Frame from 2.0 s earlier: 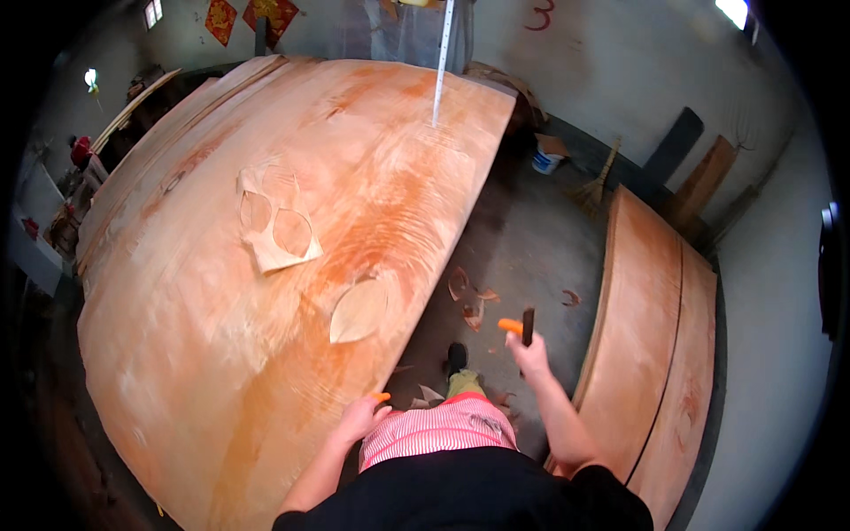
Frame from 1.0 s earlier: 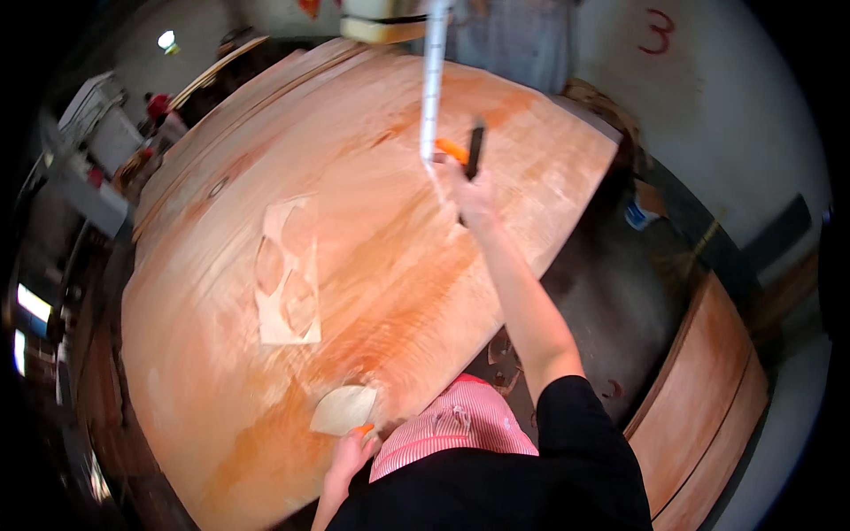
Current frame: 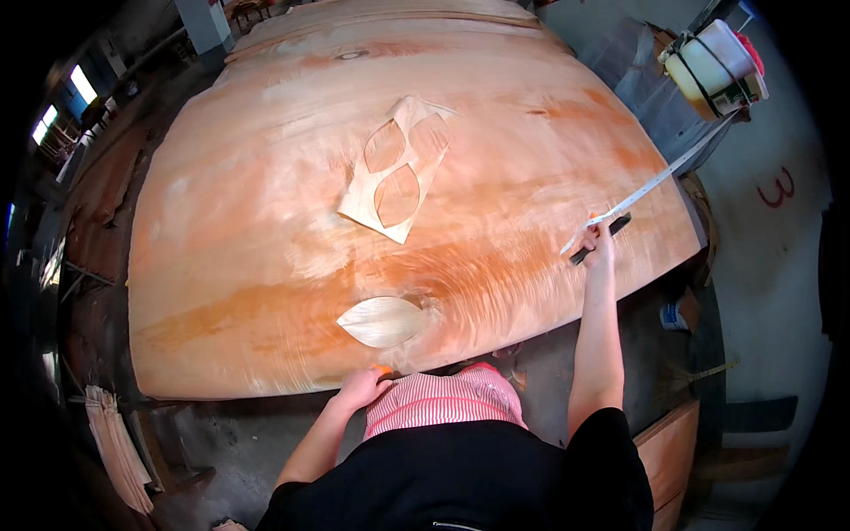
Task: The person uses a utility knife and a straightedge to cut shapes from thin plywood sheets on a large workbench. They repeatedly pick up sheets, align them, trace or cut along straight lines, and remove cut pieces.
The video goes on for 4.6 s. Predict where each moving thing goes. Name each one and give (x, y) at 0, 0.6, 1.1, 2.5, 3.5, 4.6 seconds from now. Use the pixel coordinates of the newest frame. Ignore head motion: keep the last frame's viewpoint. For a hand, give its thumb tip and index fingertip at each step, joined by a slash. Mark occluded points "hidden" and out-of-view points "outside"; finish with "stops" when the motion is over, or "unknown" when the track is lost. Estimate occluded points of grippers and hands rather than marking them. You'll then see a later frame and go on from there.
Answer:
black utility knife: (602, 239) (602, 249) (590, 294) (538, 287) (482, 358) (473, 327)
long white perforated tape: (657, 179) (669, 162) (679, 189) (624, 179) stops
short white tape strip: hidden hidden hidden (498, 295) (462, 372) (451, 321)
left hand: (391, 383)/(389, 374) (414, 350)/(410, 340) (601, 253)/(596, 230) (483, 322)/(486, 320) (455, 373)/(453, 379) (434, 356)/(424, 325)
right hand: (600, 216)/(593, 218) (598, 232)/(590, 233) (575, 286)/(577, 274) (521, 285)/(518, 279) (473, 371)/(470, 372) (458, 326)/(459, 333)

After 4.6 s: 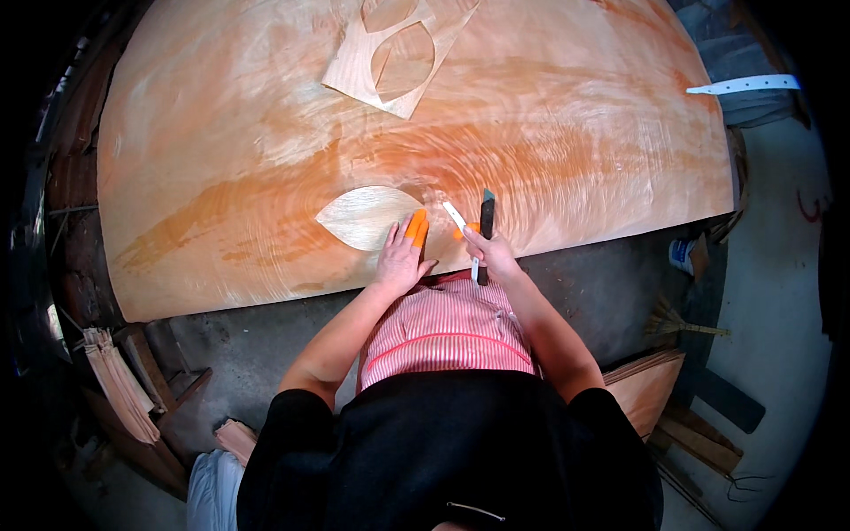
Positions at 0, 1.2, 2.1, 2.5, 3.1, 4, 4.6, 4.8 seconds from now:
black utility knife: (485, 234) (504, 218) (485, 253) (484, 237) (473, 226) (412, 209) (374, 202) (355, 211)
short white tape strip: (458, 222) (482, 227) (462, 240) (460, 225) (449, 215) (385, 204) (348, 205) (334, 221)
pale leaf-shaped veneer patch: (368, 218) (368, 218) (392, 215) (383, 227) (375, 219) stops
brown veneer piece with knot hole: hidden hidden hidden (362, 198) (210, 214) (232, 245) stops
left hand: (433, 262)/(424, 223) (436, 262)/(437, 225) (342, 221)/(349, 213) (343, 227)/(335, 213) (269, 234)/(238, 227) (353, 246)/(333, 222) stops
right hand: (467, 230)/(467, 239) (494, 232)/(499, 238) (471, 252)/(472, 258) (469, 237)/(469, 243) (461, 226)/(467, 236) (396, 211)/(400, 220) (356, 210)/(360, 216) (344, 222)/(348, 227)

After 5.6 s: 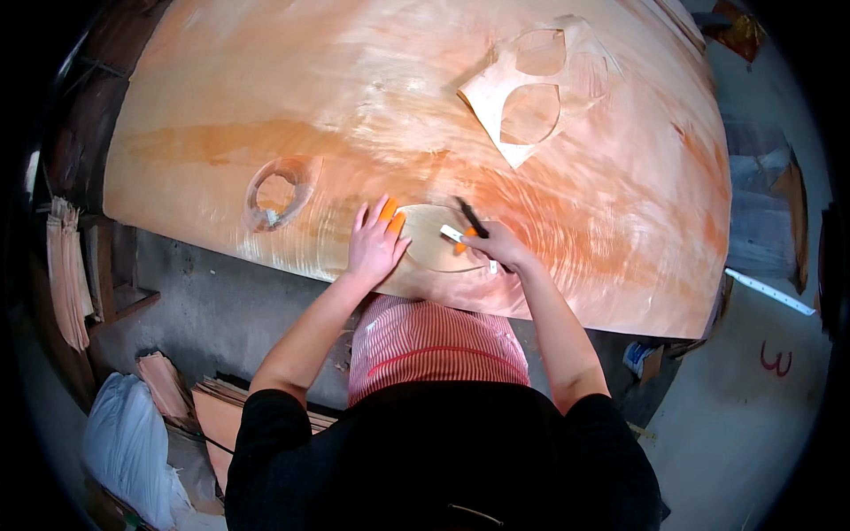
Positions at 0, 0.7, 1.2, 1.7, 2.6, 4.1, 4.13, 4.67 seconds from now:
black utility knife: (479, 228) (500, 251) (488, 236) (477, 231) (471, 286) (463, 271) (463, 271) (472, 274)
short white tape strip: (453, 235) (481, 235) (468, 219) (459, 214) (454, 268) (447, 264) (447, 264) (457, 279)
right hand: (465, 240)/(469, 244) (486, 247)/(478, 252) (471, 226)/(463, 231) (461, 218)/(456, 225) (457, 279)/(453, 289) (448, 274)/(447, 278) (449, 274)/(447, 278) (463, 291)/(465, 293)

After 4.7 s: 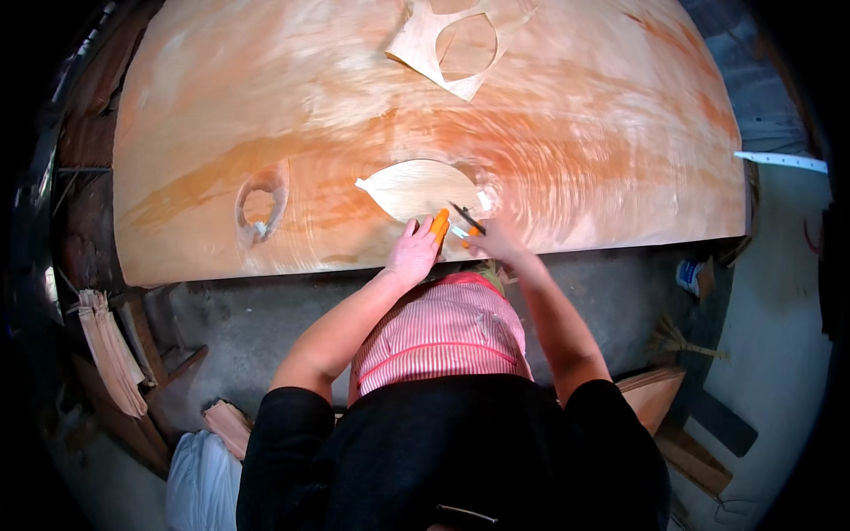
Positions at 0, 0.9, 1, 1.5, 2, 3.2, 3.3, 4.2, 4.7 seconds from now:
black utility knife: (473, 223) (425, 219) (425, 219) (424, 223) (470, 210) (453, 176) (456, 186) (457, 189) (466, 192)
short white tape strip: (460, 232) (407, 229) (408, 230) (410, 238) (449, 212) (435, 179) (433, 174) (436, 187) (449, 196)
left hand: (438, 259)/(437, 233) (400, 261)/(390, 227) (398, 260)/(392, 228) (398, 259)/(394, 232) (404, 224)/(403, 199) (415, 178)/(424, 163) (414, 180)/(423, 164) (413, 183)/(435, 175) (413, 183)/(434, 174)
right hand: (469, 242)/(472, 244) (410, 231)/(413, 234) (411, 231)/(414, 234) (410, 236)/(414, 238) (452, 214)/(449, 220) (437, 171)/(433, 177) (439, 176)/(434, 181) (443, 197)/(441, 202) (459, 207)/(465, 210)

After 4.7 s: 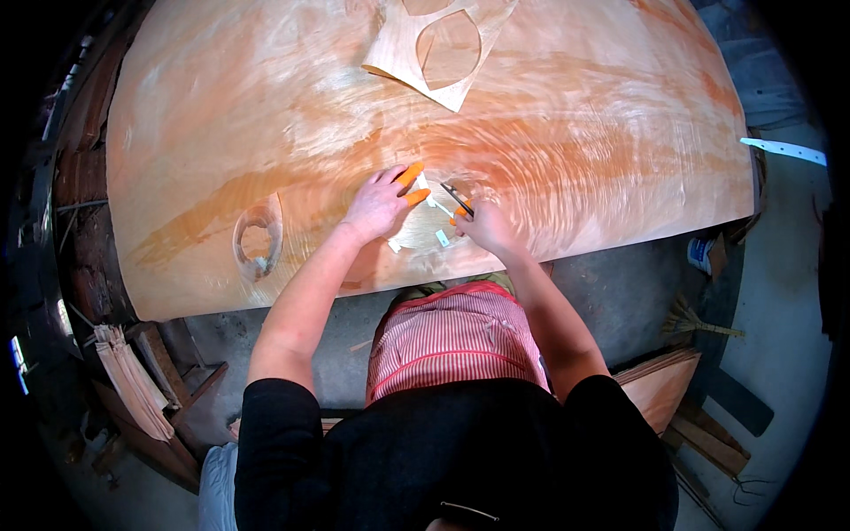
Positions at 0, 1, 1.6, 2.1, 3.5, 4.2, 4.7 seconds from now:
black utility knife: (462, 204) (512, 224) (497, 224) (493, 223) (558, 180) (588, 189) (585, 181)
short white tape strip: (445, 210) (482, 215) (472, 221) (472, 222) hidden hidden hidden
veneer scrap with leaf-shaped holes: (436, 42) (436, 42) (436, 42) (436, 42) (436, 42) (436, 42) (466, 42)
large thin veneer sheet: (418, 122) (418, 122) (418, 122) (418, 122) (438, 97) (471, 92) (364, 53)
left hand: (406, 204)/(426, 193) (452, 242)/(449, 205) (464, 260)/(460, 224) (468, 268)/(466, 229) (351, 160)/(324, 134) (324, 167)/(306, 133) (396, 75)/(386, 64)
right hand: (457, 221)/(463, 222) (491, 226)/(489, 232) (480, 235)/(483, 240) (477, 236)/(480, 240) (570, 193)/(572, 195) (588, 194)/(592, 195) (581, 189)/(582, 177)

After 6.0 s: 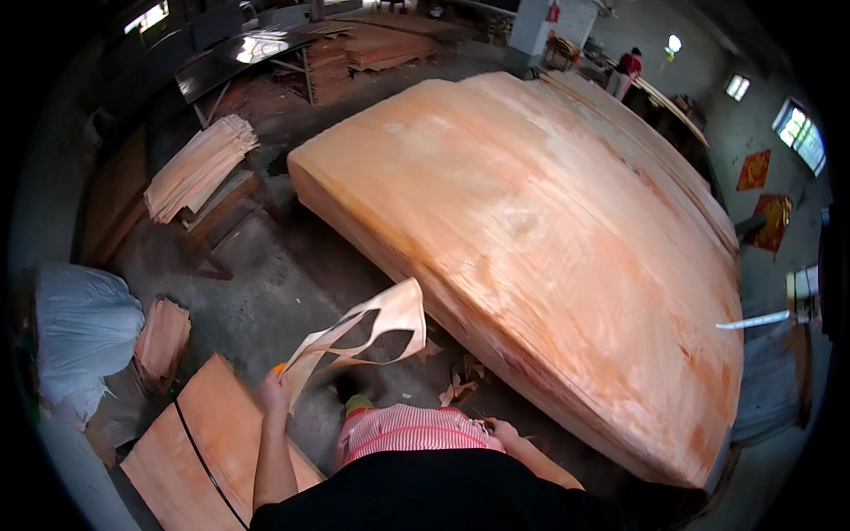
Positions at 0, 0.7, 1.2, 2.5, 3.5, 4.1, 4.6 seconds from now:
black utility knife: (487, 425) (363, 288) (329, 172) (337, 171) (255, 220) (206, 269) (191, 291)
veneer scrap with leaf-shaped holes: (365, 327) (231, 221) (213, 143) hidden hidden hidden hidden
left hand: (283, 374)/(282, 367) (181, 239)/(180, 236) (158, 161)/(159, 159) (284, 118)/(294, 114) (318, 169)/(340, 166) (271, 210)/(282, 221) (269, 283)/(282, 295)
right hand: (483, 428)/(484, 422) (361, 292)/(362, 293) (336, 174)/(331, 174) (339, 172)/(350, 166) (249, 214)/(253, 223) (204, 262)/(208, 267) (189, 286)/(194, 291)

